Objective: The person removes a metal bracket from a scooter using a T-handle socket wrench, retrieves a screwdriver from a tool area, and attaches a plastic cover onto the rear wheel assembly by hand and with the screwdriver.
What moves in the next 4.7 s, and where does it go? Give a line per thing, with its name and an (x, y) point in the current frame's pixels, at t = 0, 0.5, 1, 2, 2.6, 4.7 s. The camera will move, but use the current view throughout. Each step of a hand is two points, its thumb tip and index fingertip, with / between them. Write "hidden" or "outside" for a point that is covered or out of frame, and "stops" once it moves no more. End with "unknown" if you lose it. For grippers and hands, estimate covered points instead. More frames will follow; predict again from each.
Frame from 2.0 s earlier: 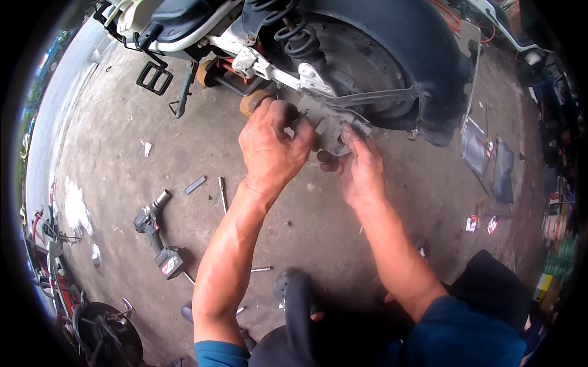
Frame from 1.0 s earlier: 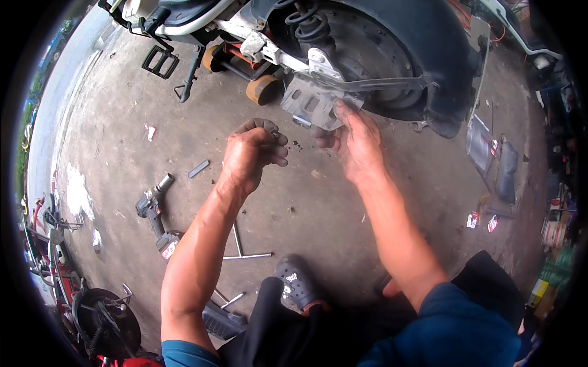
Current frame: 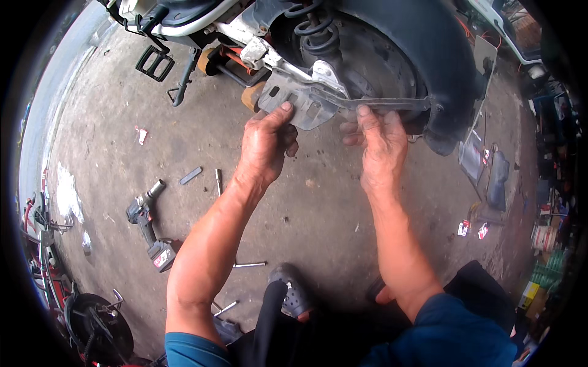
slotted metal bracket: (296, 101) (291, 97) (291, 98) (286, 91) (290, 95) (287, 99)
left hand: (289, 102)/(292, 111) (281, 100)/(293, 101) (248, 148)/(252, 137) (249, 90)/(247, 82) (265, 76)/(263, 72) (262, 74)/(254, 69)
right hand: (366, 104)/(363, 108) (323, 111)/(313, 109) (325, 110)/(313, 108) (317, 106)/(308, 100) (314, 108)/(303, 106) (313, 109)/(303, 107)

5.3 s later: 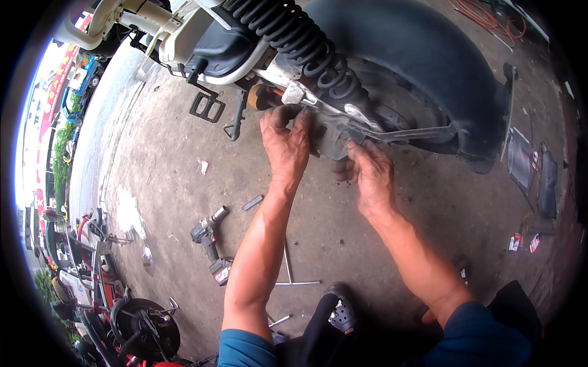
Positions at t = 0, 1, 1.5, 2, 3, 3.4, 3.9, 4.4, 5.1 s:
slotted metal bracket: (331, 134) (332, 136) (333, 136) (336, 133) (335, 134) (331, 135) (322, 132) (327, 133) (302, 123)
T-handle socket wrench: (288, 261) (288, 261) (288, 261) (288, 261) (288, 261) (288, 261) (288, 261) (288, 261) (274, 252)
left hand: (306, 117)/(301, 115) (305, 111)/(300, 110) (306, 110)/(298, 107) (306, 109)/(297, 106) (307, 110)/(299, 106) (304, 105)/(294, 105) (299, 165)/(307, 171) (289, 280)/(280, 274) (284, 277)/(281, 278)
right hand: (353, 143)/(346, 145) (353, 143)/(344, 142) (350, 143)/(345, 144) (349, 142)/(347, 144) (353, 141)/(350, 142) (355, 140)/(352, 139) (353, 141)/(347, 141) (360, 143)/(352, 141) (343, 247)/(338, 242)

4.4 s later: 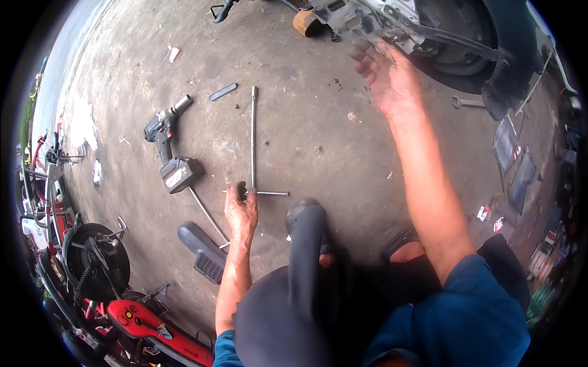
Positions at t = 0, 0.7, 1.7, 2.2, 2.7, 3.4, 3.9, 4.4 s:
slotted metal bracket: (351, 18) (326, 0) stops
T-handle socket wrench: (254, 147) (256, 137) (345, 125) (348, 99) (361, 80) (463, 16) (439, 21) (435, 20)
small bolt: (320, 149) hidden (390, 67) hidden hidden hidden hidden hidden
left hand: (253, 191)/(243, 183) (247, 187)/(243, 188) (268, 207)/(270, 188) (289, 180)/(290, 158) (290, 166)/(293, 146) (281, 164)/(284, 143) (282, 159)/(288, 142) (288, 162)/(280, 145)
right hand: (383, 42)/(371, 38) (319, 159)/(314, 153) (399, 70)/(386, 65) (405, 39)/(392, 34) (413, 35)/(398, 31) (443, 44)/(437, 47) stops

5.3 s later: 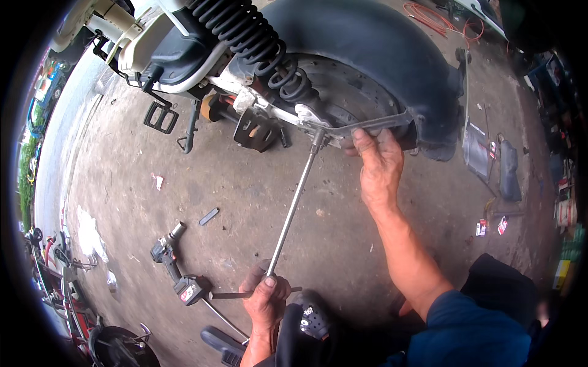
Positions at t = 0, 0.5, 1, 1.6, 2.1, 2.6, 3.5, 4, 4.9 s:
T-handle socket wrench: (294, 206) (292, 232) (273, 240) (273, 241) (275, 242) (279, 239) (278, 241) (282, 220) (232, 248)
left hand: (268, 279)/(269, 262) (275, 296)/(255, 283) (262, 285)/(249, 274) (252, 296)/(253, 284) (265, 300)/(266, 284) (261, 290)/(246, 278) (274, 289)/(259, 283) (258, 288)/(256, 280) (235, 297)/(234, 292)
right hand: (360, 128)/(356, 128) (314, 166)/(299, 181) (310, 170)/(289, 187) (308, 168)/(289, 188) (308, 170)/(289, 191) (315, 163)/(294, 178) (317, 157)/(298, 170) (343, 148)/(330, 149) (287, 150)/(281, 149)

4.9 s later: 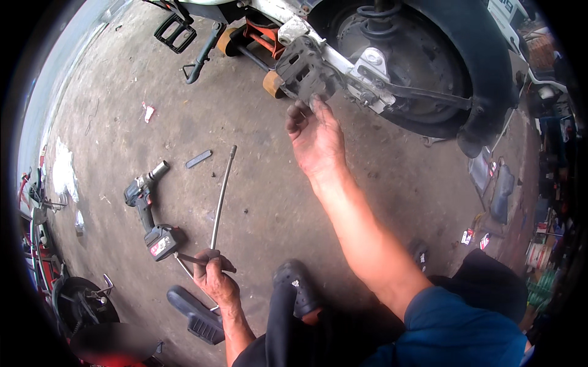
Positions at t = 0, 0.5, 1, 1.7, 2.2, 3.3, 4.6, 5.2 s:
slotted metal bracket: (306, 71) (315, 76) (324, 78) (292, 61) (292, 61) (292, 61) (292, 61) (296, 65)
T-handle socket wrench: (221, 200) (224, 199) (237, 217) (231, 198) (231, 198) (274, 208) (276, 146) (275, 139)
left hand: (215, 258)/(215, 252) (215, 259)/(216, 254) (241, 273)/(243, 258) (257, 213)/(254, 208) (253, 232)/(241, 218) (249, 269)/(249, 253) (244, 199)/(254, 187) (238, 194)/(247, 182)
right hand: (320, 98)/(311, 96) (336, 96)/(330, 94) (349, 95)/(339, 92) (266, 198)/(269, 193) (278, 201)/(273, 201) (320, 137)/(313, 138) (329, 75)/(321, 73) (335, 76)/(321, 70)

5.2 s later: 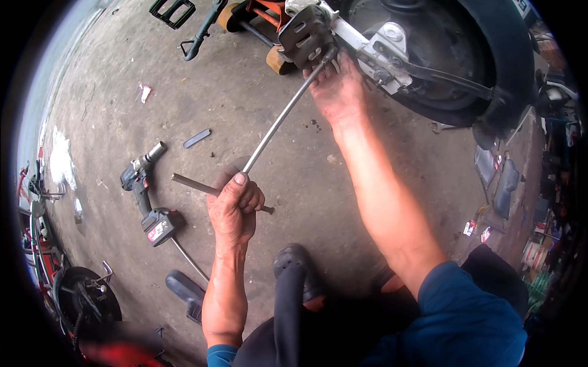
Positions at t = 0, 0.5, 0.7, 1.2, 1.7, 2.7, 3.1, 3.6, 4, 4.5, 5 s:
slotted metal bracket: (307, 38) (331, 48) stops
T-handle socket wrench: (280, 117) (296, 133) (302, 131) (307, 132) (305, 136) (302, 134) (302, 137) (297, 140) (273, 134) (282, 139) (283, 182)
left hand: (239, 176)/(249, 163) (231, 201)/(246, 185) (237, 199)/(254, 182) (243, 206)/(259, 189) (241, 218)/(252, 197) (230, 213)/(243, 196) (236, 220)/(248, 201) (256, 226)/(244, 211) (229, 211)/(245, 215) (251, 223)/(246, 212) (265, 241)/(261, 216)
right hand: (346, 53)/(332, 46) (377, 78)/(367, 65) (380, 76)/(371, 63) (379, 74)/(363, 69) (379, 72)/(367, 70) (490, 99)/(468, 76) (490, 91)/(467, 81) (487, 88)/(459, 82) (477, 87)/(447, 78) (347, 121)/(315, 122) (346, 101)/(319, 121)

